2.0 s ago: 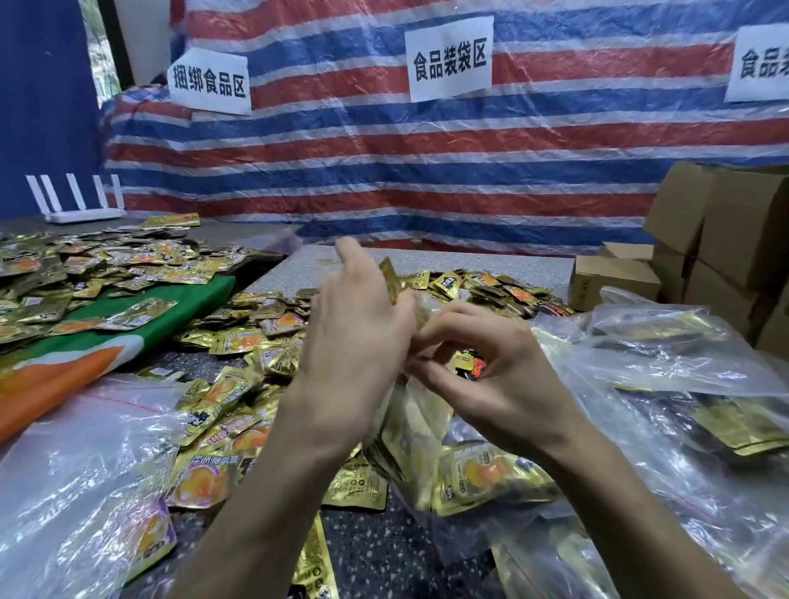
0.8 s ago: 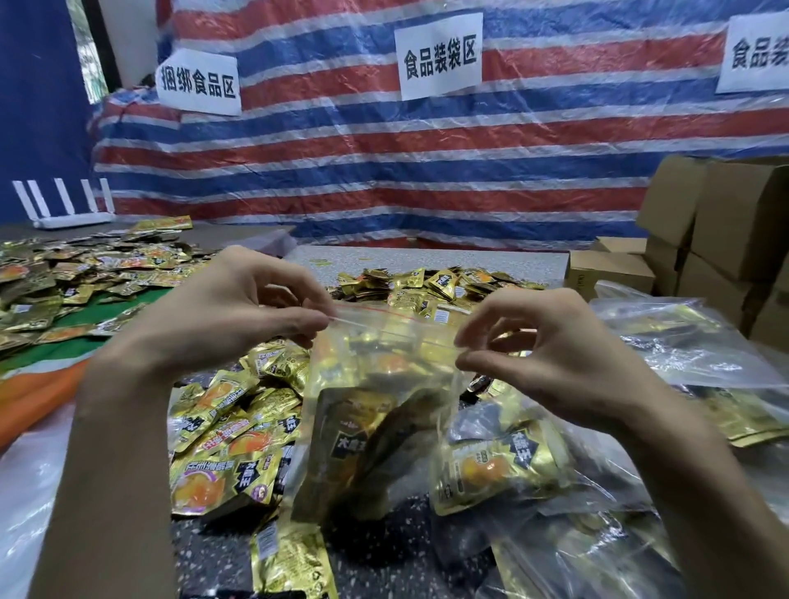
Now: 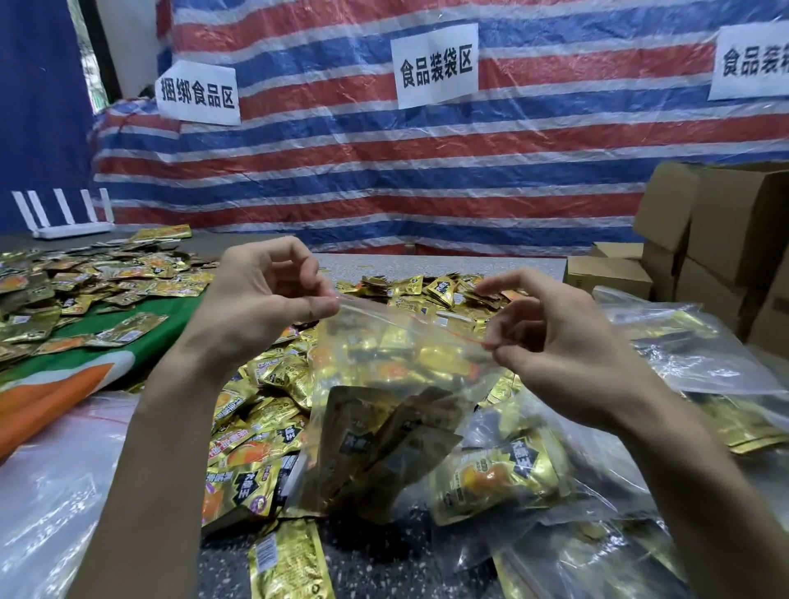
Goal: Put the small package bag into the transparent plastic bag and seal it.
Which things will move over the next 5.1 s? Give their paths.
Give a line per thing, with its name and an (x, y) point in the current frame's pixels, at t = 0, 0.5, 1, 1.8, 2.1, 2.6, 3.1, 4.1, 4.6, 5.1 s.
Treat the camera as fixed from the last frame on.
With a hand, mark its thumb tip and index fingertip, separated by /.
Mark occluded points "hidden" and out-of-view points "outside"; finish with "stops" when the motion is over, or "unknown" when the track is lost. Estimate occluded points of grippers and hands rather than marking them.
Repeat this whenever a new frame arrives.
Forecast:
transparent zip bag: (388, 408) (413, 438) (413, 438) (414, 440) (402, 442) (380, 426) (361, 418) (705, 447) (730, 354) (754, 351)
bunch of gold snack packets: (376, 451) (399, 468) (395, 468) (397, 469) (393, 470) (380, 462) (360, 455) (588, 433) hidden hidden
left hand: (340, 314)/(312, 288) (423, 339)/(398, 310) (427, 344)/(421, 355) (431, 350)/(426, 355) (425, 346)/(415, 357) (363, 328)/(360, 326) (314, 313)/(324, 303) (607, 269)/(608, 267) (694, 402)/(697, 381) (443, 401)/(452, 404)
right hand: (504, 353)/(473, 298) (425, 352)/(422, 349) (419, 358)/(422, 365) (431, 358)/(433, 370) (416, 358)/(422, 371) (436, 372)/(447, 383) (470, 385)/(472, 389) (585, 367)/(565, 363) (700, 342)/(700, 346) (463, 369)/(458, 356)

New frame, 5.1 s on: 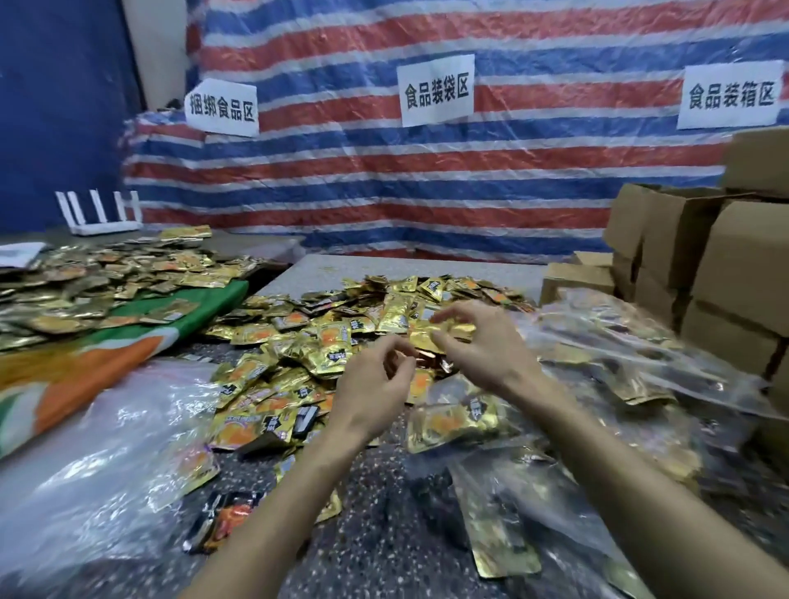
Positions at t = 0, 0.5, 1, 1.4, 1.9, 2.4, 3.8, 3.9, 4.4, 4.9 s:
transparent zip bag: hidden (159, 398) (201, 373) (297, 435) (359, 467) (352, 395) (379, 410) (376, 412) (358, 433) (357, 452)
bunch of gold snack packets: hidden hidden hidden hidden hidden hidden (323, 332) (312, 328) (303, 345) (359, 379)
left hand: (414, 355)/(420, 356) (199, 422)/(179, 415) (229, 353)/(237, 352) (388, 444)/(397, 414) (394, 403)/(386, 438) (317, 378)/(325, 402) (320, 336)/(315, 323) (300, 322)/(298, 328) (274, 321)/(288, 326) (365, 371)/(363, 388)
right hand: (429, 333)/(427, 326) (359, 381)/(362, 385) (392, 385)/(385, 396) (391, 399)/(401, 419) (379, 442)/(386, 446) (405, 399)/(418, 389) (421, 409)/(415, 404) (416, 410)/(408, 407) (387, 419)/(383, 412) (366, 427)/(364, 416)

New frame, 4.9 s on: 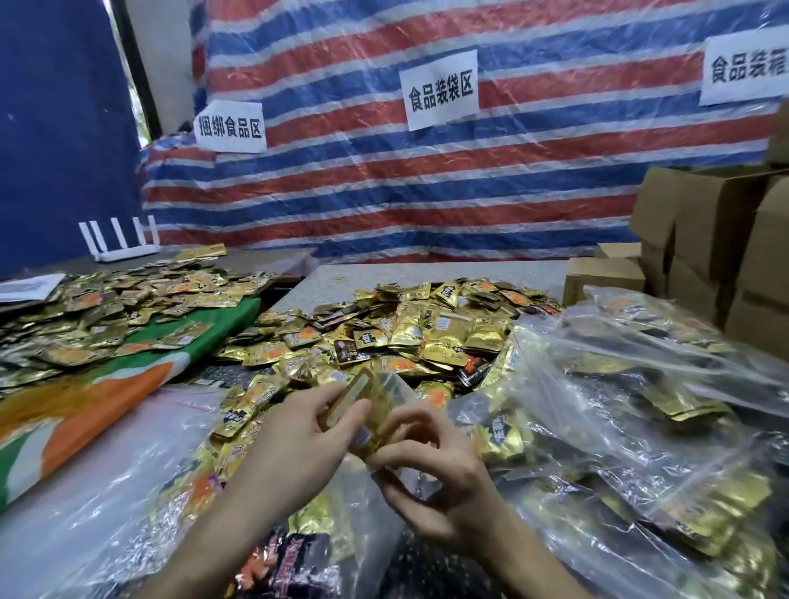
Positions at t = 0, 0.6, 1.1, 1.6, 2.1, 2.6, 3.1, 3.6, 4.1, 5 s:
transparent zip bag: (364, 494) (378, 448) (391, 450) (394, 462) (391, 466) (388, 469) (370, 472) (367, 476) (355, 457) (379, 454)
bunch of gold snack packets: (364, 410) hidden hidden hidden hidden hidden hidden (378, 495) (347, 499) (398, 523)
bunch of gold snack packets: hidden hidden hidden hidden (334, 315) (365, 345) (387, 378) (360, 475) (343, 469) (361, 475)
left hand: (369, 401)/(368, 420) (328, 368)/(344, 339) unknown
right hand: (374, 464)/(370, 452) (416, 420)/(416, 418) (422, 420)/(421, 411) (424, 416)/(423, 410) (414, 424)/(414, 421) (407, 439)/(411, 440) (392, 440)/(397, 438) (398, 416)/(400, 415) (422, 410)/(414, 397) (462, 377)/(450, 367)

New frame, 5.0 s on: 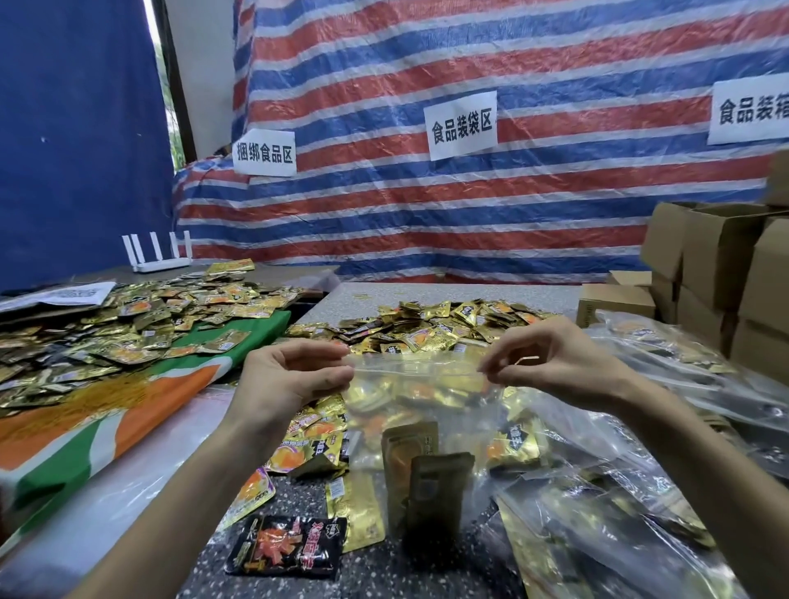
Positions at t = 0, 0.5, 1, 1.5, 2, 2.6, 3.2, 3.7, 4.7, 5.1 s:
transparent zip bag: (422, 438) (420, 440) (416, 461) (428, 464) (429, 449) (440, 442) (491, 357) (604, 342) (608, 349) (608, 349)
bunch of gold snack packets: (438, 494) (432, 493) (432, 498) (437, 501) (441, 499) (444, 496) (483, 405) hidden hidden hidden
left hand: (350, 380)/(348, 356) (363, 375)/(346, 357) (377, 382)/(358, 369) (385, 379)/(391, 389) (372, 371)/(382, 376) (375, 365)/(388, 374) (482, 326)/(473, 285) (503, 387)/(509, 374) (228, 459)/(222, 456) (228, 399)/(233, 415)
right hand: (490, 380)/(480, 371) (462, 375)/(458, 337) (379, 380)/(386, 379) (385, 384)/(393, 385) (453, 392)/(459, 393) (510, 408)/(519, 412) (482, 384)/(491, 383) (587, 357)/(627, 349) (430, 420)/(432, 397) (438, 429)/(435, 413)

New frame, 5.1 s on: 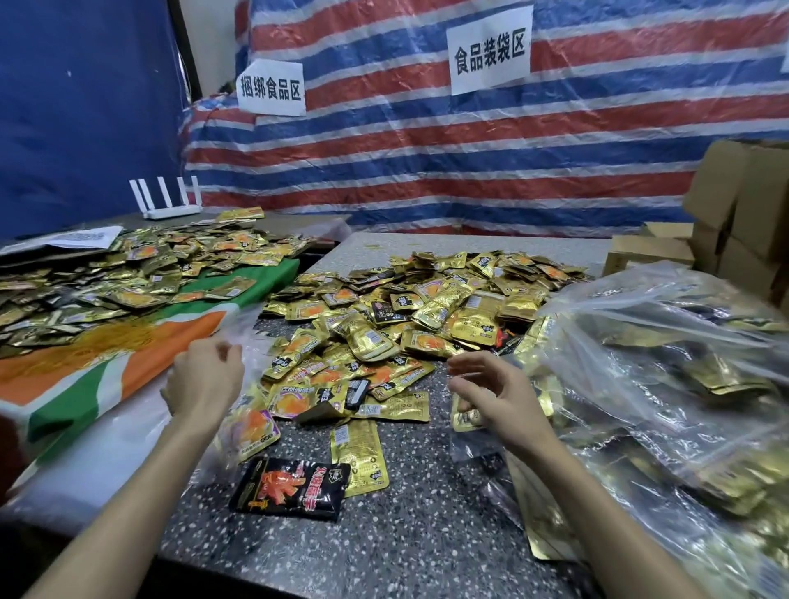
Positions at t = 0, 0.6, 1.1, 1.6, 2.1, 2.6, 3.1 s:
transparent zip bag: (228, 383) (422, 399) (435, 434) (427, 455) (420, 400) (418, 392) (469, 388)
left hand: (230, 344)/(236, 361) (453, 467)/(445, 463) (430, 401)/(441, 414) (448, 402)/(428, 428) (388, 369)/(387, 379) (418, 340)/(420, 349) (433, 361)/(428, 341)
right hand: (448, 382)/(445, 365) (447, 389)/(448, 398) (428, 415)/(442, 425) (422, 424)/(433, 426) (478, 385)/(462, 354) (480, 384)/(472, 387) (506, 365)/(493, 369)

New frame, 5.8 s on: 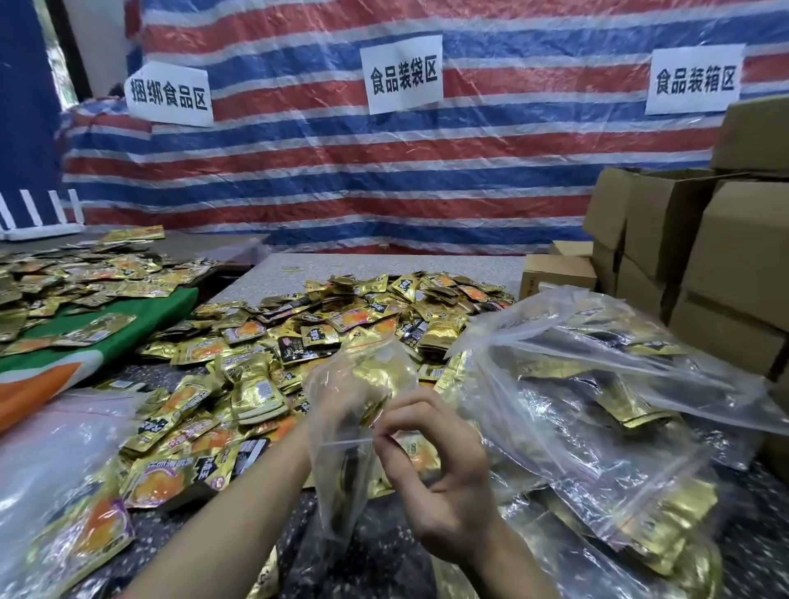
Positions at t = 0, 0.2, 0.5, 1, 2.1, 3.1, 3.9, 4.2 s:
transparent zip bag: (351, 438) (356, 437) (350, 455) (343, 484) (317, 509) (332, 521) (331, 573) (336, 576)
bunch of gold snack packets: (345, 475) (349, 483) (345, 491) (338, 507) (302, 551) (362, 587) outside outside
bunch of gold snack packets: hidden hidden (309, 339) (302, 352) (311, 527) (286, 554) (284, 593) (289, 593)
left hand: (380, 370)/(377, 366) (339, 377)/(344, 376) (299, 345)/(292, 325) (286, 312)/(267, 276) (361, 451)/(322, 439) (223, 422)/(203, 390) (263, 432)/(214, 421) (264, 434)/(256, 430)
right hand: (383, 430)/(381, 431) (385, 428)/(382, 428) (381, 436)/(378, 432) (371, 446)/(371, 448) (342, 418)/(342, 414) (440, 393)/(430, 381) (270, 429)/(280, 428) (272, 426)/(273, 431)

